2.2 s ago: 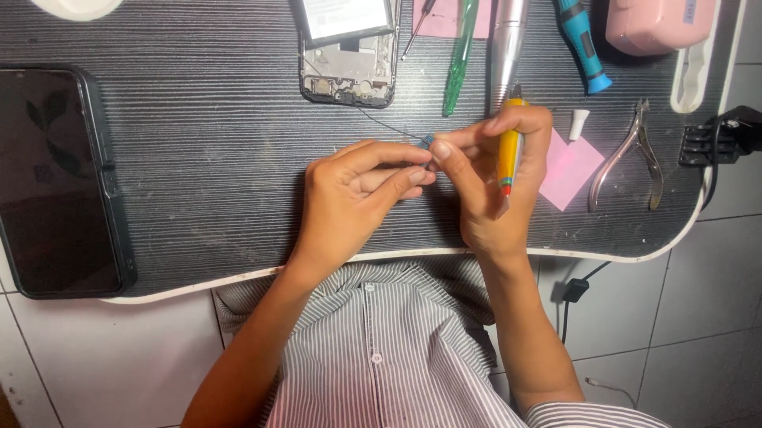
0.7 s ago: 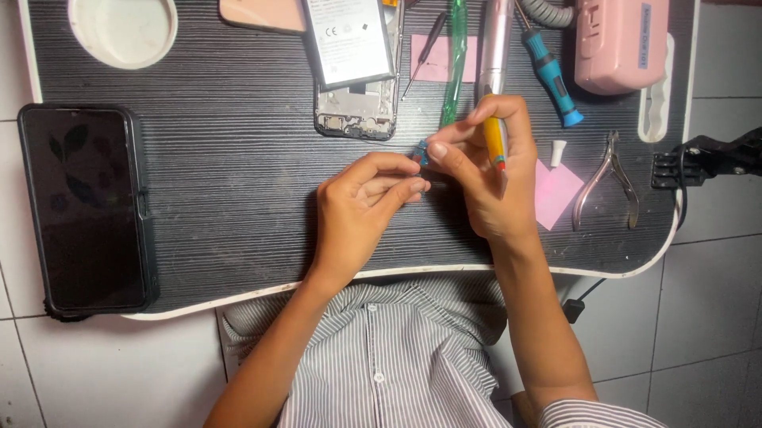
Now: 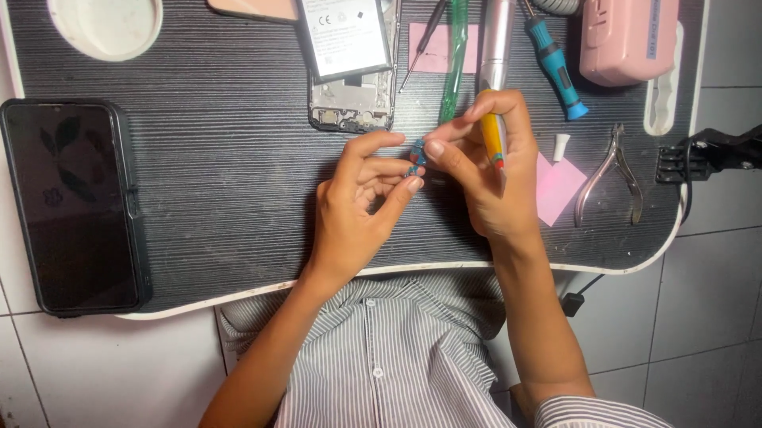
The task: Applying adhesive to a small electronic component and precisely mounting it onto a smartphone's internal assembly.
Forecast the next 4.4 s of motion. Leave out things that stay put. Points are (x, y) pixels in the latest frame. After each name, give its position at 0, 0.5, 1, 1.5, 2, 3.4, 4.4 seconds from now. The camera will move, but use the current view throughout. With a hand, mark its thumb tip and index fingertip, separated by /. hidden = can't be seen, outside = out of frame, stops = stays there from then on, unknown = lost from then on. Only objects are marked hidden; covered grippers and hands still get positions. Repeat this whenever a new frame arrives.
small blue circuit board with black wire: (419, 146) (415, 158) stops
left hand: (413, 178)/(399, 136) (414, 181)/(421, 141) (410, 182)/(408, 137) (415, 184)/(412, 148) (415, 184)/(413, 146) stops
right hand: (430, 140)/(471, 115) (424, 146)/(458, 119) (423, 146)/(458, 120) (420, 156)/(463, 128) stops

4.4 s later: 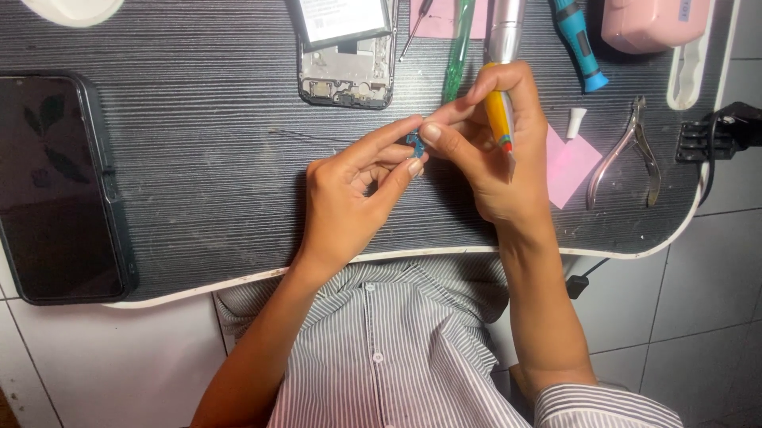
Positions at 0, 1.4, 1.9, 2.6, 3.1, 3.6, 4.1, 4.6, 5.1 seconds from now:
right hand: (425, 128)/(474, 103) (425, 129)/(477, 105) (424, 132)/(472, 105) (423, 133)/(472, 105) (429, 122)/(470, 103) (447, 117)/(491, 96) (425, 128)/(467, 107) (422, 134)/(469, 112) (423, 135)/(470, 111)

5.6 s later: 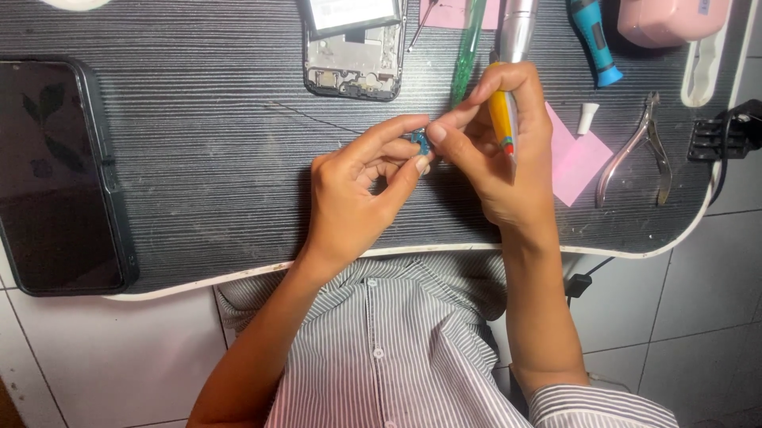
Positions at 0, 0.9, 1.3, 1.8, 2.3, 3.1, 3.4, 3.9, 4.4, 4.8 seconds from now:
yellow and silver glue tube: (504, 119) (502, 117) (504, 118) (501, 119) (505, 118) (568, 155) (534, 148) (432, 160) (568, 164) (541, 151)
small blue circuit board with black wire: (418, 137) (418, 137) (420, 135) (417, 138) (418, 133) (498, 121) (457, 133) stops
small blue circuit board strip: (424, 149) (424, 149) (425, 148) (423, 148) (425, 147) (290, 110) (300, 122) (315, 142) (330, 161) (351, 158)
opened smartphone with white battery: (354, 23) (354, 23) (354, 23) (354, 23) (354, 23) (354, 23) outside (359, 24) (359, 59) (359, 59)
left hand: (423, 159)/(422, 118) (420, 159)/(422, 121) (421, 158)/(421, 112) (419, 158)/(423, 118) (424, 158)/(418, 119) (286, 113)/(292, 59) (300, 120)/(325, 83) (319, 162)/(348, 136) (340, 166)/(336, 147) (353, 161)/(351, 147)
right hand: (431, 125)/(479, 103) (430, 128)/(475, 102) (431, 128)/(476, 103) (431, 125)/(476, 105) (430, 126)/(479, 105) (518, 116)/(570, 122) (501, 104)/(529, 105) (395, 140)/(395, 117) (555, 159)/(557, 117) (535, 145)/(528, 100)

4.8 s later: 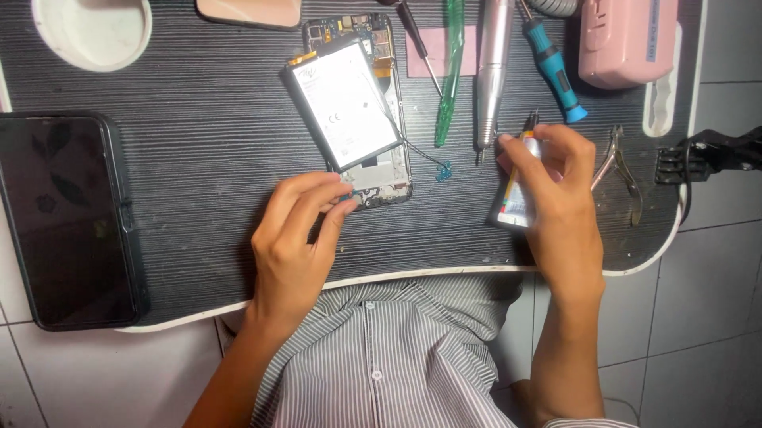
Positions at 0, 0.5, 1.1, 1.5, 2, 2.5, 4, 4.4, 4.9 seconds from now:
yellow and silver glue tube: (519, 184) (500, 160) stops
small blue circuit board with black wire: (444, 171) (444, 171) (444, 171) (444, 171) (444, 171) (444, 171) (443, 166) (426, 178) (403, 194)
small blue circuit board strip: (348, 196) (379, 206) (397, 198) (372, 200) (371, 199) (376, 198) (385, 198) stops
left hand: (350, 198)/(348, 187) (377, 208)/(371, 203) (351, 199)/(352, 196) (356, 203)/(356, 198) (359, 206)/(360, 197) (369, 199)/(373, 210) (367, 192)/(370, 213) (369, 195)/(372, 212) (371, 195)/(374, 207)
right hand: (514, 178)/(504, 140) (453, 215)/(446, 195) (423, 202)/(428, 190) (388, 204)/(387, 189) (389, 200)/(388, 193) (394, 202)/(385, 194) (451, 174)/(447, 154) (489, 151)/(479, 149) (412, 203)/(409, 201)

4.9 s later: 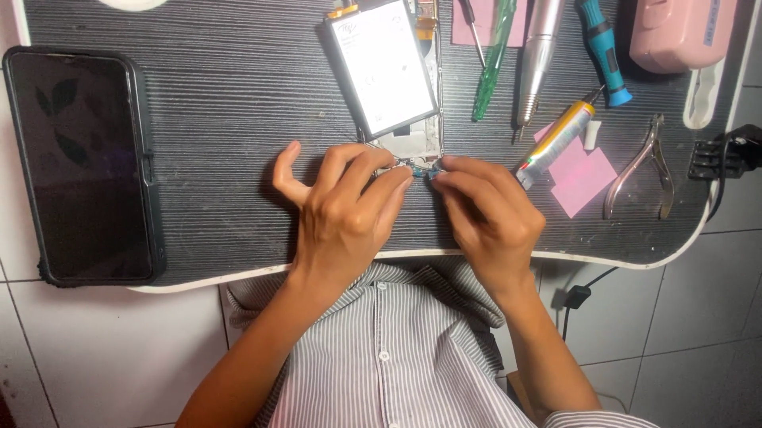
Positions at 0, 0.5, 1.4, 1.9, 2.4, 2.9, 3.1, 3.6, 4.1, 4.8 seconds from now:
thin black screwdriver: (474, 25) (474, 25) (474, 25) (474, 25) (474, 25) (474, 25) (474, 25) (474, 25) (474, 25) outside
left hand: (401, 168)/(404, 181) (400, 171)/(404, 182) (397, 167)/(405, 182) (403, 172)/(410, 180) (403, 168)/(415, 169) (409, 169)/(415, 169) (409, 167)/(418, 172) (403, 165)/(419, 175) (420, 167)/(426, 171) (424, 169)/(427, 180)
right hand: (444, 179)/(443, 176) (445, 175)/(438, 172) (438, 171)/(435, 166) (444, 172)/(435, 167) (434, 180)/(432, 169) (438, 191)/(435, 168) (449, 182)/(434, 165) (451, 180)/(445, 173) (451, 192)/(440, 172) (468, 22)/(480, 1)

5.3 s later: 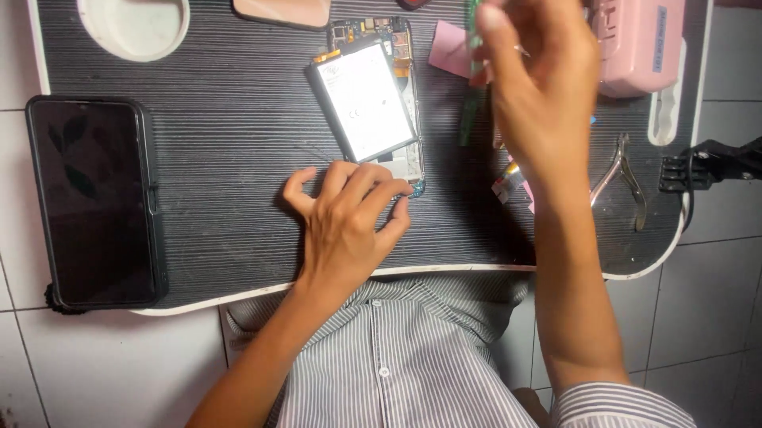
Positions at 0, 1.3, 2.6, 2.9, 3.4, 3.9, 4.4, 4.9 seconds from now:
right hand: (488, 10)/(489, 17) (450, 193)/(470, 194) (456, 189)/(477, 190) (455, 190)/(477, 193) stops

